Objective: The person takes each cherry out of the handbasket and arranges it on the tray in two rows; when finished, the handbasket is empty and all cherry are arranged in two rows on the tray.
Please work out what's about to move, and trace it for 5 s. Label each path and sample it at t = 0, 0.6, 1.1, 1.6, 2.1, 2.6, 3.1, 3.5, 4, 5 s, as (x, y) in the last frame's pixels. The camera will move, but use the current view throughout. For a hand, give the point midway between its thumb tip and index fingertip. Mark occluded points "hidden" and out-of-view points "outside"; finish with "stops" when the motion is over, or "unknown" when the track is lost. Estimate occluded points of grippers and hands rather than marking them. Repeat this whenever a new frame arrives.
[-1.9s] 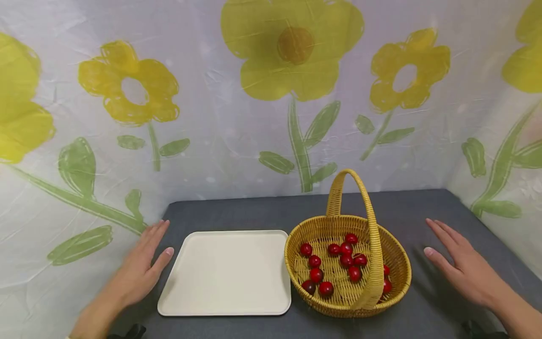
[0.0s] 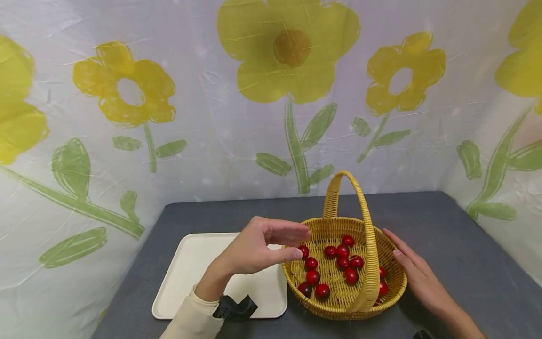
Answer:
red cherry: (322, 291) (323, 290) (324, 290) (323, 291) (334, 279) (331, 257) (315, 245) (268, 215) (248, 207) (276, 240)
left hand: (299, 242) (319, 286) (322, 288) (320, 294) (329, 279) (329, 256) (311, 245) (266, 214) (245, 208) (272, 239)

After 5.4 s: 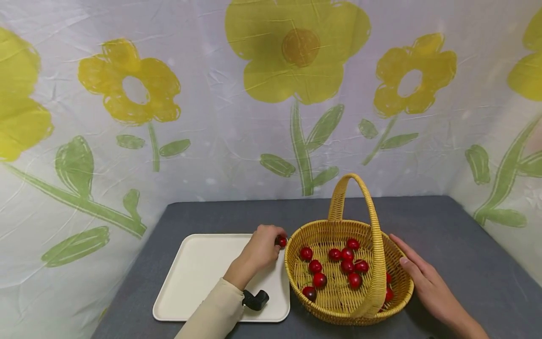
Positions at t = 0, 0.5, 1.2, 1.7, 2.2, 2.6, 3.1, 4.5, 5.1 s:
red cherry: (319, 281) (319, 281) (319, 281) (319, 281) (319, 281) (331, 275) (331, 280) (256, 254) (267, 248)
left hand: (276, 240) (275, 239) (280, 227) (294, 240) (320, 274) (328, 277) (326, 279) (253, 254) (264, 248)

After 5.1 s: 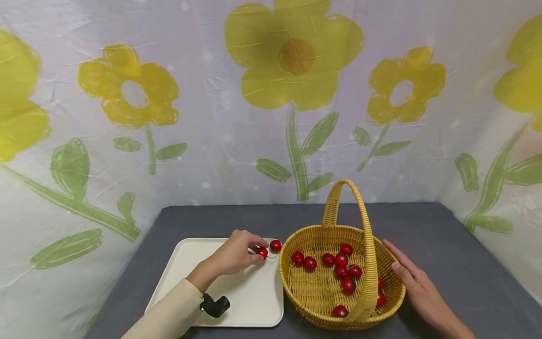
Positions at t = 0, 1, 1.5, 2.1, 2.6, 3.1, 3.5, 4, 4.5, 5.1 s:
dark red cherry: (340, 312) (340, 312) (340, 312) (340, 312) (340, 312) (340, 312) (340, 312) (340, 312) (338, 307) (336, 294)
left hand: (258, 252) (262, 243) (256, 243) (257, 244) (257, 244) (256, 238) (279, 242) (331, 294) (336, 308) (337, 301)

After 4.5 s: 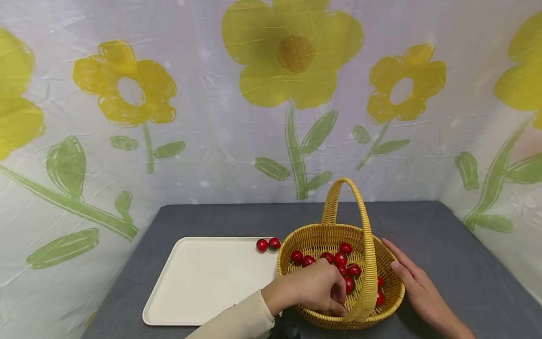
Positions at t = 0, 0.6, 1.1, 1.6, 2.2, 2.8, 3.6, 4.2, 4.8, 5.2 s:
dark red cherry: (337, 307) (335, 293) (334, 282) (303, 269) (247, 240) (238, 238) (249, 248) stops
left hand: (336, 308) (336, 301) (329, 282) (301, 270) (243, 240) (234, 236) (245, 246) (245, 244) stops

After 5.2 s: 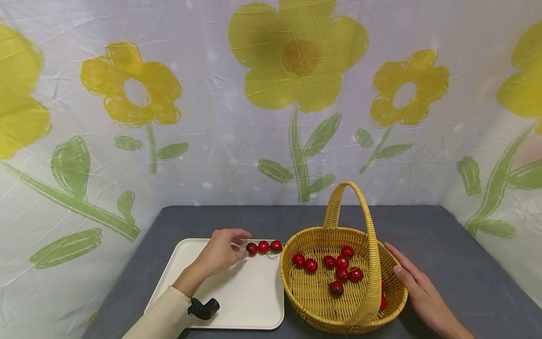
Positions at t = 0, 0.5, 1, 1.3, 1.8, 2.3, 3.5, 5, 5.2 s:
red cherry: (336, 287) (336, 287) (336, 287) (336, 288) (334, 285) (334, 270) (234, 275) (240, 247) (239, 246)
left hand: (245, 244) (292, 248) (340, 273) (336, 290) (331, 288) (337, 271) (231, 272) (235, 244) (232, 244)

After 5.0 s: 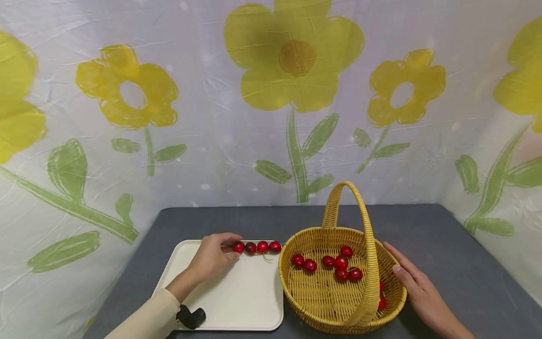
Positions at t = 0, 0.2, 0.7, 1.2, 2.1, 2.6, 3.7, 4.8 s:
red cherry: (310, 266) (310, 266) (310, 266) (310, 266) (313, 270) (315, 271) (284, 274) (225, 261)
left hand: (235, 245) (231, 245) (253, 243) (310, 254) (310, 273) (312, 270) (282, 270) (224, 260)

